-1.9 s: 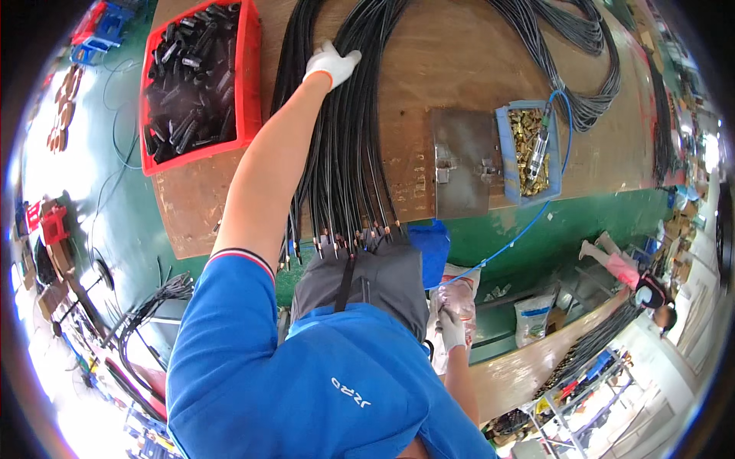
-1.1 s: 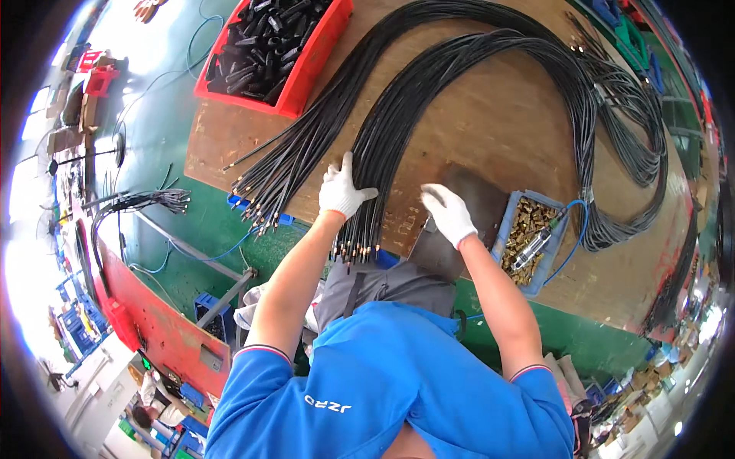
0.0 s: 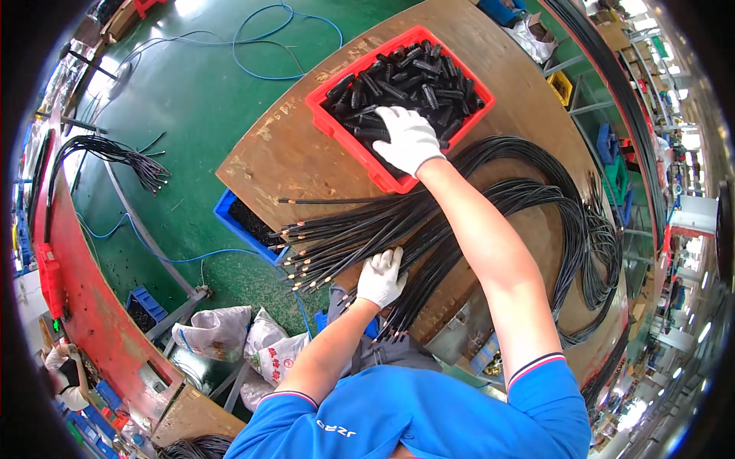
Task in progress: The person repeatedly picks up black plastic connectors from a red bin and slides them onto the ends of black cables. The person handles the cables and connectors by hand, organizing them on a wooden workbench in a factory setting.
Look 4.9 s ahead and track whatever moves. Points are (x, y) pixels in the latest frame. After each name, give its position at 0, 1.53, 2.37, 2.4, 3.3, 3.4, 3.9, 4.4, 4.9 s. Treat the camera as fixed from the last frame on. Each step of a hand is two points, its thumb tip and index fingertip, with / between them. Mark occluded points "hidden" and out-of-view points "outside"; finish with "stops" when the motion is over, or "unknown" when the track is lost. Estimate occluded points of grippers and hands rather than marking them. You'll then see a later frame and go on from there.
bundle of black cables: (442, 258) (442, 262) (442, 262) (442, 262) (456, 240) (456, 239) (456, 240) (455, 242) (458, 255)
handful of black plastic connectors: hidden (391, 106) (417, 114) (418, 115) (466, 313) (459, 317) (446, 329) (433, 343) (422, 366)
left hand: (404, 273)/(399, 248) (406, 276)/(400, 249) (406, 275)/(400, 250) (406, 275)/(400, 250) (413, 296)/(403, 271) (413, 296)/(399, 274) (413, 295)/(403, 282) (412, 294)/(402, 283) (423, 298)/(423, 300)
right hand: (379, 143)/(382, 111) (377, 124)/(408, 110) (405, 126)/(409, 120) (404, 126)/(409, 120) (464, 305)/(461, 304) (457, 310)/(453, 309) (443, 325)/(439, 320) (428, 338)/(424, 333) (412, 370)/(410, 362)

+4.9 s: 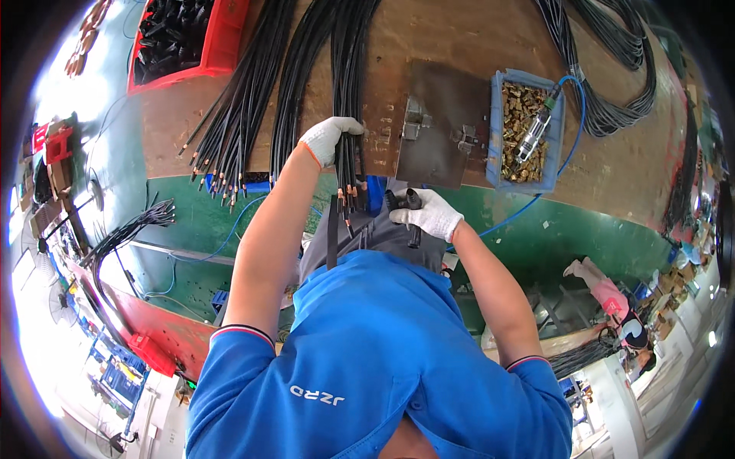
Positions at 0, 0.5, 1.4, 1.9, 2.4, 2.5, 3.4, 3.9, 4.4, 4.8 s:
handful of black plastic connectors: (407, 207) (404, 215) (380, 105) (377, 153) (388, 187) (389, 199) (382, 217) (382, 195) (363, 117) (365, 117)
left hand: (359, 126)/(364, 128) (363, 127)/(367, 131) (347, 122)/(347, 129) (352, 127)/(353, 126) (347, 130)/(347, 137) (350, 130)/(352, 136) (356, 133)/(357, 134) (359, 131)/(357, 131) (344, 121)/(349, 124) (345, 123)/(351, 127)
right hand: (392, 217)/(391, 208) (388, 224)/(390, 216) (365, 112)/(374, 107) (353, 146)/(355, 136) (371, 187)/(371, 174) (372, 202)/(371, 188) (371, 232)/(370, 212) (362, 190)/(364, 182) (350, 93)/(362, 88) (357, 119)/(356, 116)

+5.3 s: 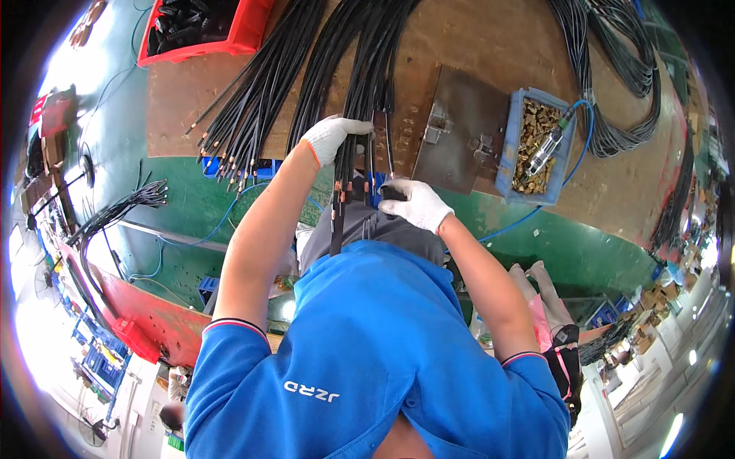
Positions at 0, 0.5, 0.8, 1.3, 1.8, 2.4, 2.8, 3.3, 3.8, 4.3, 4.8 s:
bundle of black cables: (372, 60) (375, 57) (375, 55) (375, 50) (375, 52) (375, 59) (373, 62) (375, 54) (373, 51) (379, 39) (382, 71)
handful of black plastic connectors: (392, 194) (388, 207) (379, 184) (406, 92) (401, 157) (387, 191) (381, 201) (371, 187) (366, 131) hidden hidden
left hand: (370, 126)/(369, 130) (374, 125)/(373, 127) (375, 123)/(373, 125) (357, 118)/(361, 124) (360, 121)/(360, 127) (368, 127)/(368, 130) (371, 127)/(372, 126) (373, 128)/(372, 127) (356, 121)/(357, 124) (361, 127)/(352, 127) (369, 129)/(364, 131)
right hand: (382, 207)/(382, 190) (378, 220)/(379, 203) (371, 185)/(371, 178) (396, 90)/(395, 82) (395, 157)/(390, 145) (376, 198)/(375, 184) (369, 211)/(371, 199) (367, 180)/(365, 179) (358, 136)/(362, 137) (397, 51)/(397, 51) outside

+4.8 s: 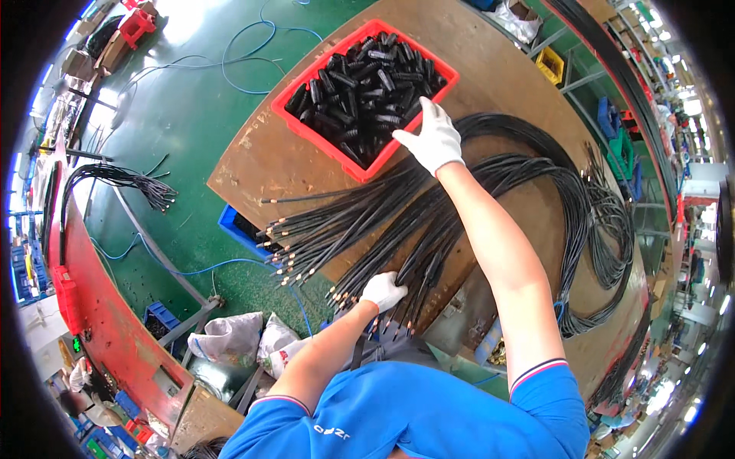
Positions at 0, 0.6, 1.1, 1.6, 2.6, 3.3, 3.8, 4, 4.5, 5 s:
bundle of black cables: (434, 247) (438, 244) (440, 247) (438, 247) (452, 222) (447, 235) (443, 235) (443, 239) (444, 237) (440, 243)
handful of black plastic connectors: hidden (386, 91) (389, 102) (382, 99) (453, 266) (429, 298) (433, 318) (431, 329) (424, 340) (412, 360)
left hand: (406, 288)/(397, 284) (409, 290)/(401, 288) (411, 292)/(401, 289) (411, 291)/(401, 289) (415, 274)/(411, 291) (417, 296)/(420, 290) (403, 283)/(403, 288) (411, 286)/(405, 289) (406, 284)/(403, 290) (416, 291)/(415, 291)
right hand: (398, 133)/(427, 97) (381, 103)/(394, 81) (392, 119)/(387, 94) (385, 111)/(377, 90) (440, 278)/(445, 260) (423, 290)/(419, 285) (427, 314)/(423, 309) (421, 328)/(419, 320) (415, 339)/(414, 332) (399, 364)/(400, 354)

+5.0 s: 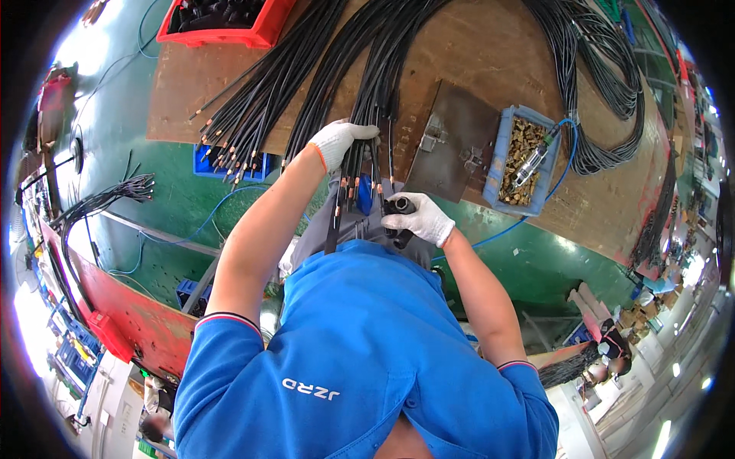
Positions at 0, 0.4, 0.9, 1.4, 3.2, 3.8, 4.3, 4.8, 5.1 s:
handful of black plastic connectors: (400, 215) (399, 214) (386, 165) (402, 103) (411, 203) (406, 208) (389, 136) (397, 113) (410, 134)
left hand: (375, 130)/(376, 132) (377, 132)/(377, 131) (372, 125)/(371, 132) (360, 115)/(365, 126) (372, 129)/(374, 134) (376, 132)/(375, 133) (360, 127)/(362, 133) (364, 118)/(366, 130) (356, 119)/(362, 131)
right hand: (384, 223)/(385, 211) (385, 219)/(384, 212) (370, 162)/(369, 160) (388, 97)/(388, 92) (393, 209)/(399, 196) (390, 220)/(395, 208) (373, 137)/(375, 133) (379, 109)/(387, 113) (399, 126)/(402, 124)

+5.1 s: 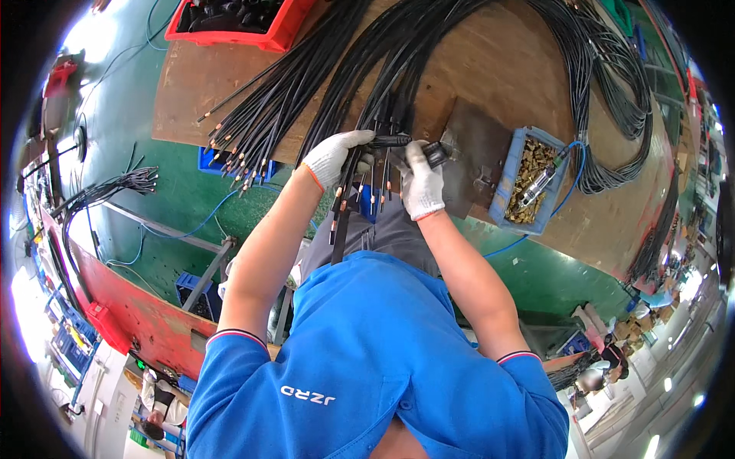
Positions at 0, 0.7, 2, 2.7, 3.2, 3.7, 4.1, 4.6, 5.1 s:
handful of black plastic connectors: (423, 151) (424, 186) (411, 147) (421, 174) (408, 231) (411, 222) (401, 109) (430, 154) (394, 194)
left hand: (369, 134)/(375, 146) (379, 139)/(380, 145) (377, 137)/(380, 142) (383, 141)/(388, 142) (389, 142)/(390, 145) (395, 146)/(393, 147) (361, 129)/(365, 138) (362, 132)/(365, 135) (371, 140)/(375, 144)
right hand: (412, 143)/(415, 141) (405, 189)/(414, 184) (390, 154)/(396, 150) (404, 183)/(403, 169) (396, 249)/(394, 222) (396, 228)/(395, 222) (383, 110)/(387, 113) (419, 154)/(423, 145) (384, 205)/(386, 190)

